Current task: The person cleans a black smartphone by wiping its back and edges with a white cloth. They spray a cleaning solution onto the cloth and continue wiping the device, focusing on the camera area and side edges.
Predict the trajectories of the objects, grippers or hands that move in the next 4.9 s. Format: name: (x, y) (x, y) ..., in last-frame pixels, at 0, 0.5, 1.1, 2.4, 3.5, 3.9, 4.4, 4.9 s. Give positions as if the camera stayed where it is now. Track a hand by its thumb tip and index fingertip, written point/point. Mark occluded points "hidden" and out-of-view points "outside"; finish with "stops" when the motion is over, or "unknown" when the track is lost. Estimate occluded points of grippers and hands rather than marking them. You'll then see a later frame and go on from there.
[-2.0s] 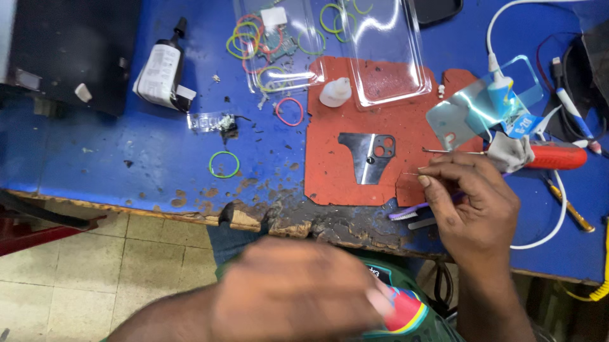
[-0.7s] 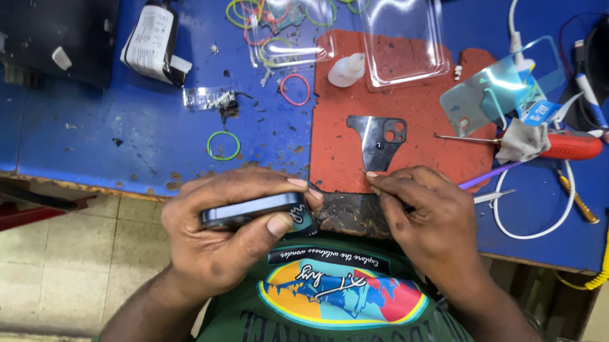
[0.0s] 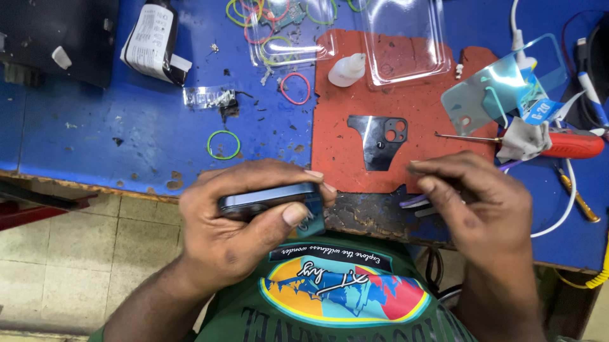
black smartphone: (272, 204) (296, 192) (331, 194) (340, 198) (341, 200) (339, 198) (321, 210) (310, 207)
small metal scalpel blade: (409, 169) (388, 144) hidden (338, 208) (357, 203) (369, 200) (445, 156) (440, 176)
left hand: (303, 209)/(312, 177) (323, 196)/(328, 169) (349, 205)/(359, 180) (351, 213)/(373, 185) (357, 213)/(369, 190) (356, 210)/(369, 192) (346, 190)/(359, 174) (334, 187)/(342, 173)
right hand: (422, 180)/(417, 161) (402, 160)/(399, 147) (426, 170)/(436, 161) (364, 213)/(368, 194) (386, 208)/(388, 189) (404, 208)/(403, 187) (453, 159)/(463, 149) (473, 162)/(484, 161)

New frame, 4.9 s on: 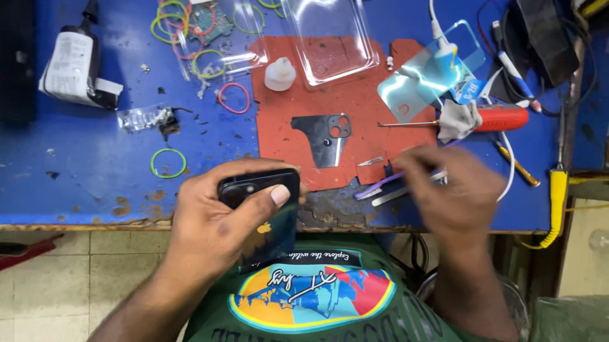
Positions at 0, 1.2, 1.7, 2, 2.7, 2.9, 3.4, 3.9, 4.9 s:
black smartphone: (262, 215) hidden (306, 208) (303, 207) (300, 203) (303, 191) (321, 189) (320, 191) (319, 195)
crumpled white cloth: (458, 121) (305, 236) (479, 129) (451, 141) (428, 147) stops
left hand: (281, 192)/(289, 177) (332, 241)/(327, 229) (324, 219)/(336, 202) (322, 218)/(335, 199) (318, 216)/(330, 184) (325, 208)/(332, 169) (282, 210)/(286, 184) (256, 205)/(280, 185) (254, 210)/(267, 191)
right hand: (411, 150)/(419, 147) (305, 240)/(313, 219) (511, 107)/(516, 105) (456, 118)/(465, 112) (325, 235)/(313, 199) (321, 207)/(313, 185) (329, 205)/(325, 183) stops

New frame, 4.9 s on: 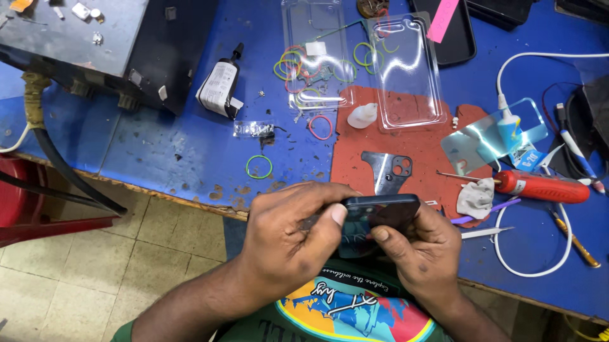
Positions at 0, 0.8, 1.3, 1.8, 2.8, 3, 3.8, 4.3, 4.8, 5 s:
black smartphone: (379, 215) (349, 200) (347, 207) (345, 209) (316, 202) (316, 203) (316, 201) (298, 196) (288, 180) (290, 176)
small metal scalpel blade: (430, 202) (430, 202) (430, 202) (430, 202) (430, 202) (430, 202) (430, 202) (430, 202) (410, 208) (417, 202)
left hand: (337, 208)/(349, 196) (314, 192)/(304, 173) (305, 200)/(296, 181) (306, 195)/(298, 178) (339, 219)/(335, 193) (338, 221)/(335, 195) (358, 225)/(352, 196) (334, 218)/(327, 196) (330, 209)/(326, 187) (328, 204)/(321, 182)
right hand: (380, 231)/(380, 216) (385, 226)/(385, 205) (385, 231)/(388, 212) (386, 223)/(386, 208) (366, 230)/(368, 207) (367, 230)/(367, 207) (367, 227)/(366, 213) (385, 225)/(386, 211) (415, 218)/(422, 211) (417, 208)/(423, 203)

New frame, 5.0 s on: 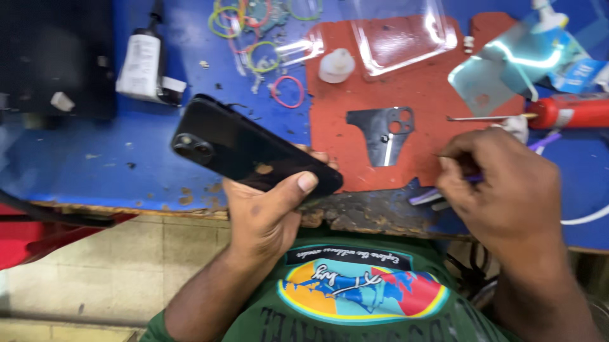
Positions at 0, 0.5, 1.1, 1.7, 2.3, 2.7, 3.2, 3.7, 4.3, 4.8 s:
black smartphone: (255, 152) (262, 155) (264, 158) (268, 156) (269, 154) (270, 154) (267, 151) (265, 164) (268, 158) (263, 159)
small metal scalpel blade: (437, 156) (409, 158) (396, 141) (366, 176) (360, 176) (357, 176) (362, 182) (375, 183) (413, 164) (446, 149)
left hand: (311, 179)/(300, 149) (318, 180)/(309, 153) (325, 179)/(316, 156) (328, 177)/(319, 155) (328, 178)/(321, 159) (327, 177)/(320, 159) (324, 176)/(315, 154) (308, 196)/(303, 164) stops
right hand: (441, 156)/(449, 150) (425, 161)/(423, 146) (410, 155)/(411, 143) (379, 179)/(385, 173) (375, 182)/(378, 174) (376, 186)/(376, 175) (381, 190)/(383, 181) (385, 188)/(392, 175) (438, 156)/(436, 153) (498, 134)/(514, 131)

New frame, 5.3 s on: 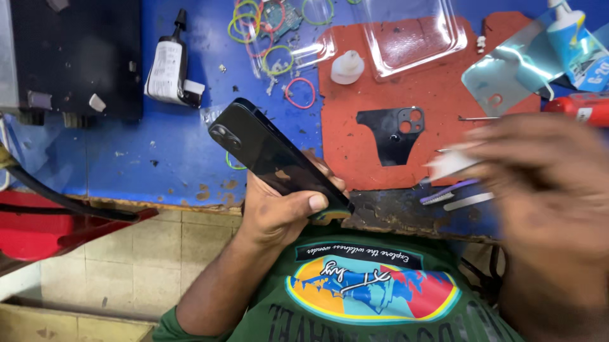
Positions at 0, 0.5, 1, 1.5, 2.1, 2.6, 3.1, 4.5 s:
black smartphone: (279, 161) (276, 157) (270, 171) (286, 169) (293, 159) (299, 161) (280, 156) (276, 161)
small metal scalpel blade: (458, 153) (458, 153) (458, 153) (458, 153) (452, 147) (471, 144) (492, 145) (492, 145)
crumpled white cloth: (452, 163) (340, 201) (421, 196) (514, 111) (521, 114) stops
red rotary tool with metal tip: (580, 107) (580, 107) (580, 107) (580, 107) (580, 107) (580, 107) (580, 107) outside
left hand: (321, 203)/(319, 169) (320, 201)/(315, 165) (298, 217)/(304, 183) (314, 219)/(319, 186) (327, 208)/(329, 171) (339, 205)/(336, 169) (325, 189)/(321, 163) (319, 189)/(311, 171)
right hand: (467, 162)/(474, 146) (354, 199)/(340, 183) (435, 194)/(430, 178) (560, 114)/(555, 107) (466, 158)/(478, 148) (497, 149)/(500, 142) (515, 38)/(504, 32) outside

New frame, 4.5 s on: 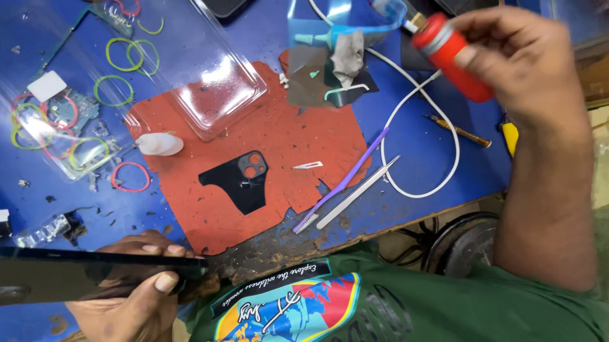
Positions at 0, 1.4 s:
red rotary tool with metal tip: (454, 57) (394, 23)
blue and white glue tube: (357, 33) (374, 4)
translucent teal phone back film: (312, 57) (320, 44)
left hand: (169, 274)/(153, 261) (179, 275)/(162, 253)
right hand: (461, 57)/(456, 28) (340, 100)/(321, 61)

